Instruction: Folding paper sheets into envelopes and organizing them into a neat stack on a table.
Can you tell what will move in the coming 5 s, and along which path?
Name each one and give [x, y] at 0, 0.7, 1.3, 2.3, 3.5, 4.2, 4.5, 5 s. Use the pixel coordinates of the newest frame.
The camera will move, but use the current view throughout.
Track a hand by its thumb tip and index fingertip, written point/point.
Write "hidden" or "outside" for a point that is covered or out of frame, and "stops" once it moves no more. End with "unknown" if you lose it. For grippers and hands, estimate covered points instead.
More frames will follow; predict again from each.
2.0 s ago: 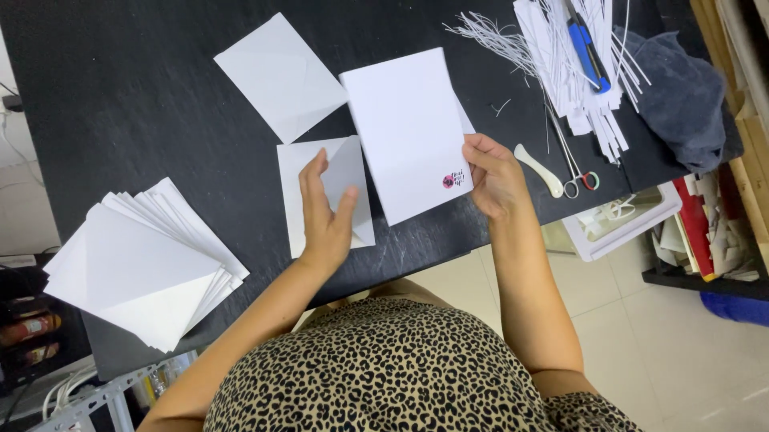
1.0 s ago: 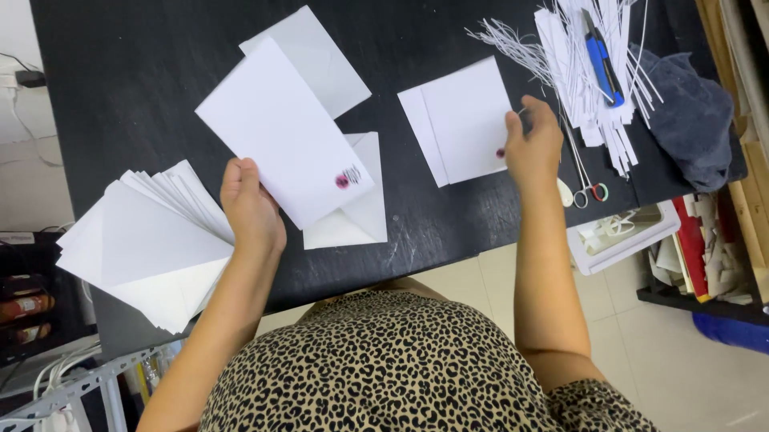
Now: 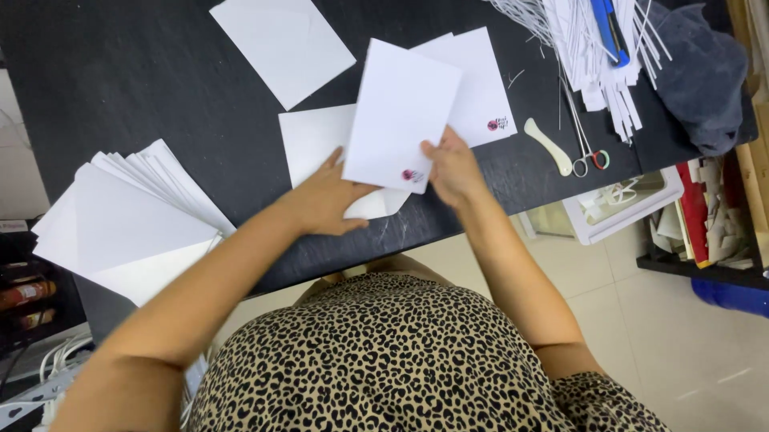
white card with red logo: [402, 116] [398, 161] [409, 166] [410, 162] [397, 165] [367, 151] [338, 146] [291, 152]
white envelope: [327, 156] [324, 174] [330, 187] [342, 186] [338, 190] [316, 166] [300, 172] [248, 182]
left hand: [365, 228]/[383, 187] [370, 220]/[337, 195] [367, 212]/[333, 189] [366, 157]/[361, 157] [360, 135]/[369, 116] [286, 159]/[291, 144] [290, 171]/[275, 149] [252, 176]/[218, 154]
right hand: [423, 142]/[421, 119] [427, 173]/[440, 126] [438, 179]/[447, 129] [443, 177]/[446, 123] [425, 170]/[429, 126] [386, 165]/[381, 137] [340, 177]/[346, 137] [299, 181]/[303, 119]

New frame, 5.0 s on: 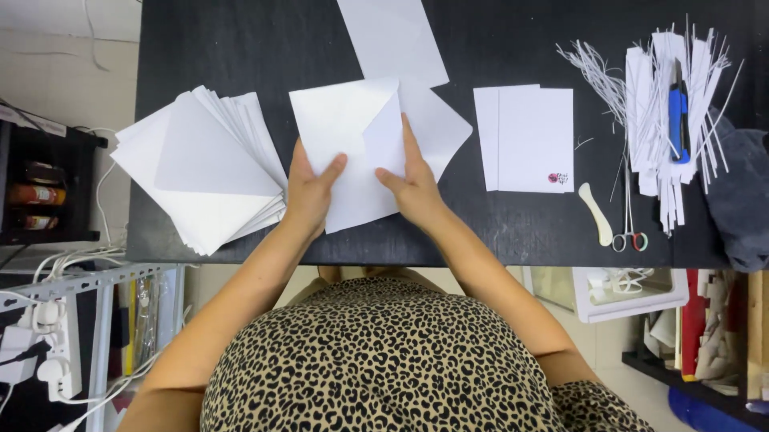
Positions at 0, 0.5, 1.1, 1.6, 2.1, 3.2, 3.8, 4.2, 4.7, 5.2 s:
white card with red logo: [383, 142] [296, 134] hidden hidden hidden hidden hidden hidden hidden hidden
white card with red logo: [536, 139] [536, 139] [536, 139] [536, 139] [533, 140] [487, 149] [459, 167] [450, 179] [450, 175] [482, 142]
white envelope: [350, 154] [250, 154] [198, 184] [204, 166] hidden hidden hidden hidden hidden hidden
white envelope: [394, 36] [394, 36] [394, 36] [394, 36] [397, 42] [393, 167] [373, 175] [374, 181] [381, 193] [439, 124]
left hand: [342, 151]/[316, 122] [255, 168]/[202, 141] [233, 150]/[204, 117] [284, 83]/[254, 28] [358, 68]/[382, 1] [381, 236]/[434, 196] [370, 239]/[386, 201] [398, 216]/[378, 182] [404, 200]/[383, 167] [406, 105]/[384, 59]
right hand: [382, 169]/[404, 117] [352, 119]/[345, 108] [242, 172]/[239, 144] [419, 159]/[426, 130] [524, 164]/[581, 146] [507, 166]/[512, 171] [478, 195]/[505, 155] [468, 207]/[494, 160] [468, 203]/[482, 155] [502, 167]/[512, 142]

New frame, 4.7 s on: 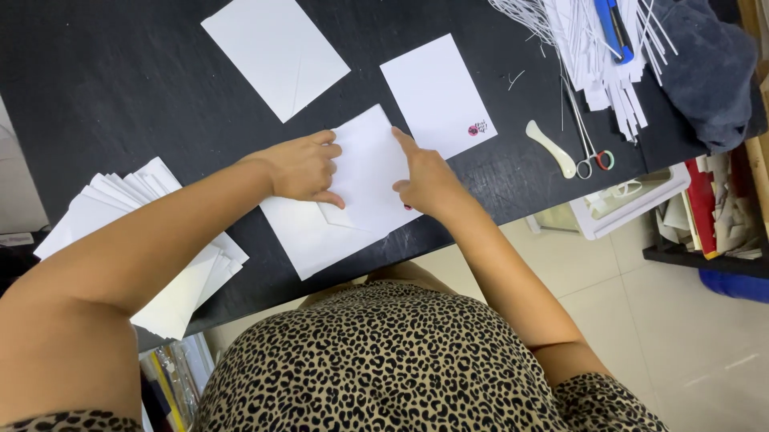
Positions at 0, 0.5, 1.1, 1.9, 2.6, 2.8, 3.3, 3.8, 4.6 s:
white card with red logo: [375, 168] [396, 121] [355, 131] [332, 148] hidden hidden hidden hidden hidden
white card with red logo: [439, 97] [439, 97] [439, 97] [439, 97] [439, 97] [439, 97] [439, 97] [439, 97] [451, 114]
white envelope: [315, 210] [332, 128] [293, 160] [298, 170] [150, 241] [100, 277] [119, 272] [118, 257] hidden
white envelope: [275, 55] [275, 55] [275, 55] [275, 55] [275, 55] [275, 55] [275, 55] [269, 45] [275, 151]
left hand: [341, 208]/[310, 181] [285, 125]/[236, 89] [238, 150]/[255, 143] [238, 146]/[241, 119] [114, 238]/[45, 238] [1, 328]/outside [122, 213]/[81, 189] [239, 94]/[199, 31] [311, 172]/[299, 179]
right hand: [401, 191]/[398, 136] [424, 140]/[424, 110] [388, 145]/[376, 117] [347, 167]/[330, 134] [235, 206]/[220, 192] [146, 250]/[149, 233] [187, 256]/[179, 249] [417, 134]/[479, 72] [483, 136]/[490, 125]

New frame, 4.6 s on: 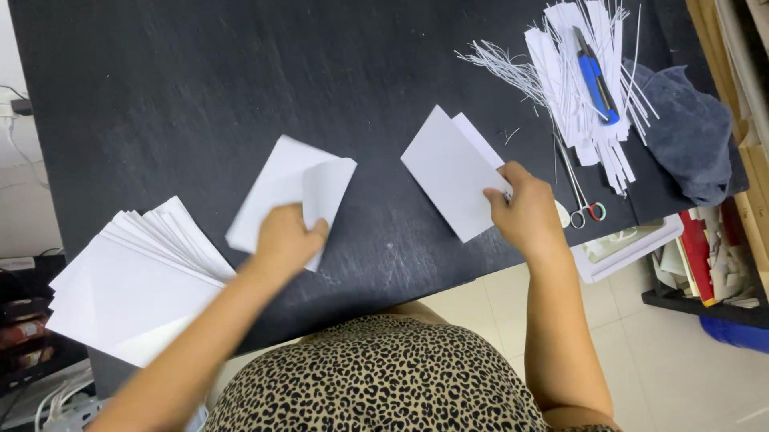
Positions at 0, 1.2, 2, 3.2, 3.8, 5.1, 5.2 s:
white card with red logo: [457, 173] [370, 233] [384, 195] [395, 205] [403, 168] [351, 179] [348, 179]
white envelope: [288, 198] [290, 225] [339, 252] [352, 262] [334, 190] [324, 193] [322, 194]
left hand: [322, 221]/[311, 227] [307, 295]/[312, 269] [400, 262]/[385, 258] [377, 232]/[351, 223] [290, 184]/[287, 177] [292, 197]/[289, 182] [310, 207]/[286, 186]
right hand: [487, 196]/[494, 186] [391, 267]/[402, 246] [422, 222]/[424, 204] [426, 209]/[419, 186] [424, 192]/[424, 176] [369, 208]/[370, 170] [362, 205]/[365, 168]

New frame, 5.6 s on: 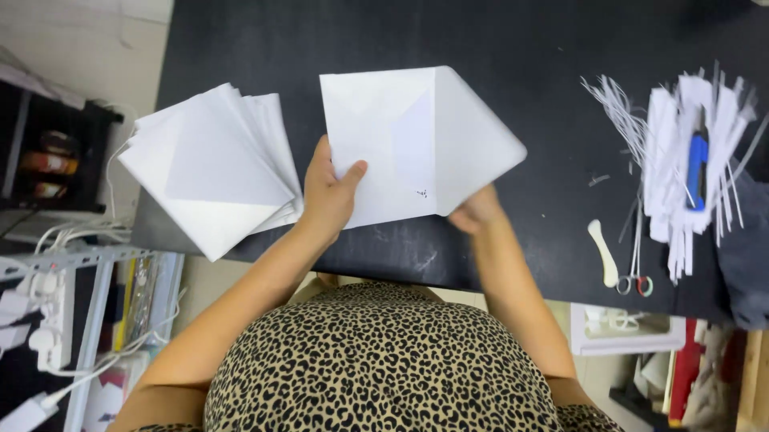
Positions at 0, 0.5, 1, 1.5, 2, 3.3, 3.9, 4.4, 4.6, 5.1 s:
white envelope: [382, 146] [175, 177] hidden hidden hidden hidden hidden hidden hidden hidden
stack of white envelopes: [210, 169] [210, 169] [214, 170] [221, 174] [267, 173] [337, 156] [334, 147] [301, 126] [315, 146] [323, 181]
left hand: [365, 159]/[341, 128] [188, 188]/[120, 170] [195, 187]/[139, 171] [203, 198]/[169, 174] [249, 206]/[248, 173] [342, 205]/[279, 116] [338, 182]/[290, 130] [328, 178]/[296, 130] [333, 183]/[278, 151] [295, 131]/[280, 103]
right hand: [460, 144]/[452, 133] [206, 180]/[217, 129] [272, 159]/[304, 128] [255, 157]/[259, 141] [363, 83]/[340, 69] [339, 206]/[391, 102] [345, 179]/[371, 132] [348, 191]/[375, 160] [343, 197]/[359, 180] [329, 188]/[326, 143]

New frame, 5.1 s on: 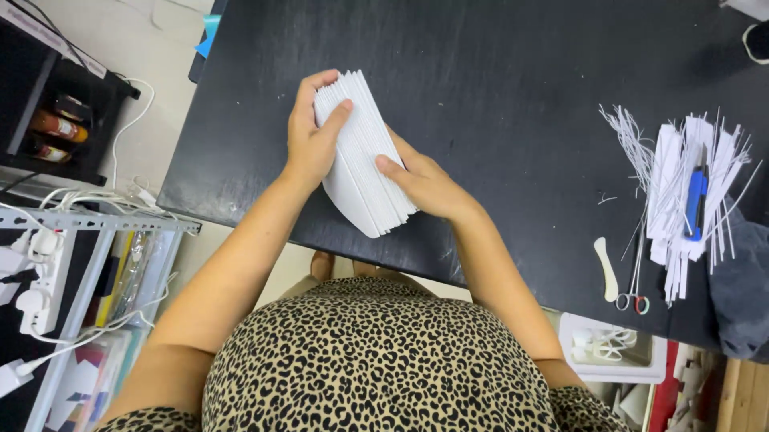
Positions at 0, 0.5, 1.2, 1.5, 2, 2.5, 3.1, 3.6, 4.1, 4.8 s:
left hand: [346, 104]/[336, 76] [347, 89]/[359, 63] [351, 89]/[364, 62] [346, 92]/[361, 60] [349, 91]/[364, 66] [343, 92]/[342, 84] [338, 98]/[334, 92] [337, 92]/[335, 91] [337, 93]/[336, 77] [368, 99]/[349, 84]
right hand: [378, 157]/[374, 119] [356, 111]/[357, 91] [370, 113]/[381, 61] [371, 104]/[367, 43] [366, 102]/[373, 64] [363, 104]/[358, 59] [379, 31]/[363, 36] [353, 81]/[340, 76] [358, 37]/[355, 63] [407, 110]/[396, 98]

